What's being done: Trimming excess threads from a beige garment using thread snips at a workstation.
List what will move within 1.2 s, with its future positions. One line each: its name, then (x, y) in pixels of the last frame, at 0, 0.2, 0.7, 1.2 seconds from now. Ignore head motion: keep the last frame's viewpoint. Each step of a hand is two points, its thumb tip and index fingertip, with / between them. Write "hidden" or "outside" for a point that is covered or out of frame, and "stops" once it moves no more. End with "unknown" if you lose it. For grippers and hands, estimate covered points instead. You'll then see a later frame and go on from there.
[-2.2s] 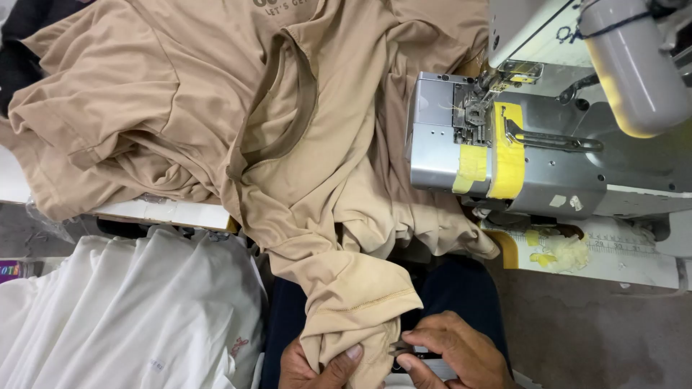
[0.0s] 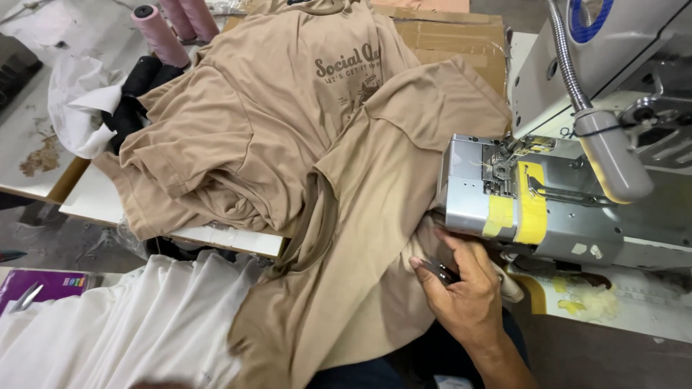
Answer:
beige T-shirt: (362, 232) (371, 232) (386, 223) (383, 212)
black thread snips: (439, 271) (454, 278) (452, 358) hidden
left hand: outside/(199, 350) (300, 325)/(288, 263) (368, 131)/(372, 121) (388, 110)/(388, 116)
right hand: (416, 264)/(439, 230) (431, 273)/(458, 244) (432, 349)/(441, 320) (421, 306)/(408, 304)

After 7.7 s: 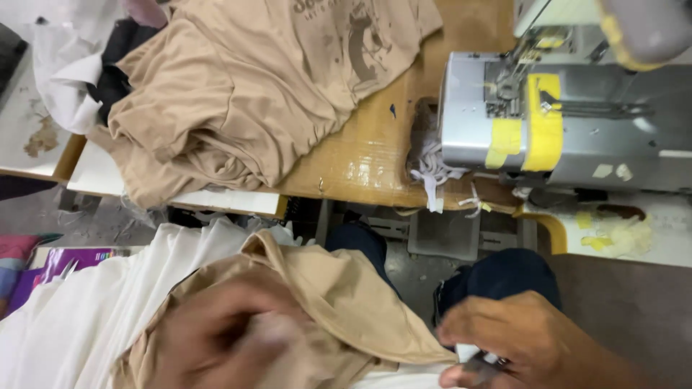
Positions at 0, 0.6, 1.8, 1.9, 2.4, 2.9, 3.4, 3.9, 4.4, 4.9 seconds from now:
beige T-shirt: (303, 308) (258, 301) (278, 304) (277, 304) (278, 307) (276, 309) (276, 311) (274, 313) (272, 308) (278, 307)
black thread snips: (483, 365) (425, 307) (421, 354) (416, 364) (398, 368) (402, 368) (412, 361) (405, 350) (430, 336) (688, 279)
small yellow sticker: hidden (386, 308) (368, 340) (364, 347) (350, 343) (356, 331) (366, 333) (378, 314) (403, 314) (662, 238)
left hand: (265, 326)/(273, 318) (355, 280)/(350, 271) (289, 337)/(290, 368) (310, 364)/(308, 365) (327, 350)/(357, 340) (316, 341)/(333, 322) (357, 340)/(345, 326) (375, 344)/(358, 342) (373, 338)/(356, 327) unknown
right hand: (445, 380)/(446, 344) (387, 322)/(388, 321) (396, 326)/(402, 324) (391, 339)/(402, 336) (391, 342)/(392, 344) (392, 336)/(396, 343) (369, 350)/(381, 339) (373, 328)/(378, 318) (407, 317)/(405, 319) (677, 234)/(670, 236)

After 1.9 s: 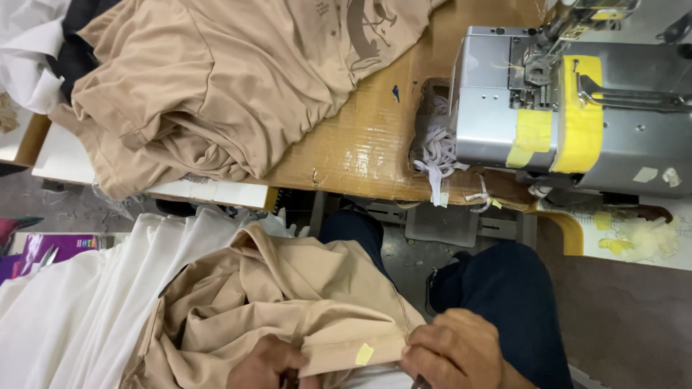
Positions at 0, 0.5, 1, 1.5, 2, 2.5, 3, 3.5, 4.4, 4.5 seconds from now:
black thread snips: (422, 381) (402, 383) (405, 381) (418, 377) (410, 365) (437, 349) outside (667, 307) (417, 321) (411, 317)
small yellow sticker: (364, 353) (349, 347) (356, 333) (365, 334) (381, 323) (408, 324) outside hidden hidden hidden
left hand: (306, 365)/(304, 367) (324, 351)/(356, 339) (312, 340)/(330, 319) (356, 342)/(343, 325) (375, 348)/(357, 346) (374, 342)/(355, 329) unknown
right hand: (395, 351)/(408, 349) (394, 354)/(396, 356) (395, 346)/(400, 353) (371, 362)/(384, 351) (376, 339)/(381, 329) (413, 328)/(411, 329) outside (623, 281)/(645, 263) (387, 322)/(389, 328) (382, 318)/(385, 324)

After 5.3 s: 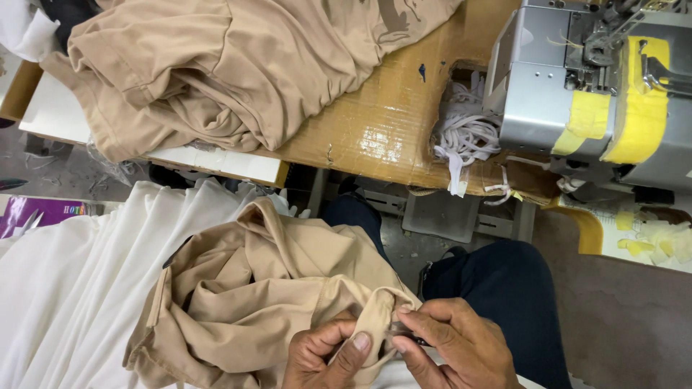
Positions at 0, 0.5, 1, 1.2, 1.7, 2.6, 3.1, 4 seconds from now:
black thread snips: (414, 337) (408, 335) (406, 333) (405, 332) (405, 334) (408, 341) (413, 350) (431, 330)
left hand: (369, 337)/(384, 335) (372, 336)/(388, 335) (377, 338)/(385, 333) (376, 339)/(382, 333) (376, 338)/(383, 338) (375, 335)/(381, 347) (378, 342)/(380, 355) (333, 329)/(349, 311)
right hand: (397, 340)/(402, 310) (391, 339)/(396, 310) (390, 338)/(397, 310) (391, 337)/(398, 309) (388, 340)/(396, 313) (391, 341)/(398, 320) (390, 352)/(402, 329) (399, 334)/(396, 322)

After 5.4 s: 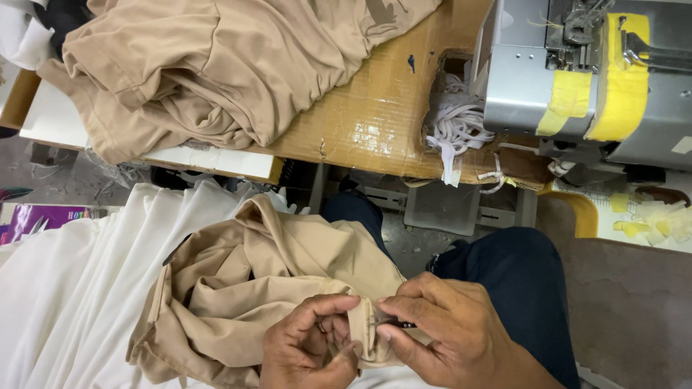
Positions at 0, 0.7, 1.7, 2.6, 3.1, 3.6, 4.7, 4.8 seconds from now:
black thread snips: (398, 321) (385, 315) (395, 320) (462, 246) (422, 310) (401, 317) (419, 316) (427, 309)
left hand: (364, 345)/(357, 300) (362, 337)/(349, 293) (367, 349)/(343, 278) (362, 364)/(318, 281) (359, 361)/(317, 281) (370, 369)/(324, 288) (357, 310)/(333, 273) (352, 299)/(343, 274)
right hand: (378, 329)/(383, 301) (365, 321)/(370, 302) (374, 328)/(374, 305) (445, 245)/(450, 234) (394, 324)/(395, 295) (377, 328)/(376, 305) (388, 321)/(385, 314) (399, 306)/(396, 312)

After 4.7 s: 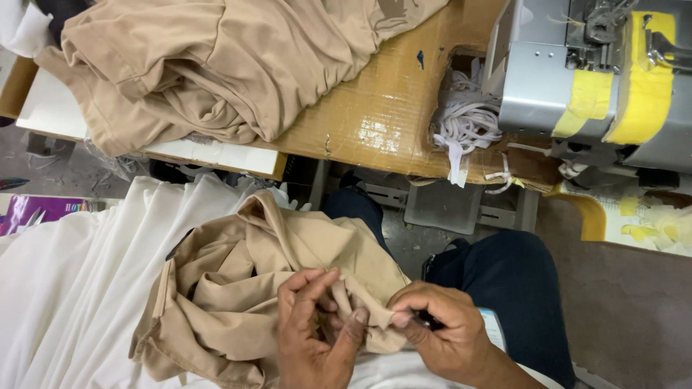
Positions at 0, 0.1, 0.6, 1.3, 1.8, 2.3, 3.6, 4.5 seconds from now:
beige T-shirt: (259, 281) (263, 280) (288, 273) (294, 275) (292, 271) (293, 273) stops
black thread snips: (425, 318) (433, 311) (445, 286) (432, 305) (431, 291) (431, 293) (408, 314) (434, 304)
left hand: (361, 310)/(337, 272) (357, 299)/(347, 273) (350, 315)/(360, 301) (403, 330)/(408, 316) (358, 312)/(352, 315) (310, 313)/(310, 315) (375, 347)/(369, 352) (381, 356)/(375, 358)
right hand: (394, 322)/(390, 315) (405, 308)/(401, 313) (430, 303)/(417, 303) (406, 313)/(416, 331) (409, 301)/(414, 320) (402, 298)/(404, 309) (377, 314)/(395, 301) (401, 322)/(418, 289)

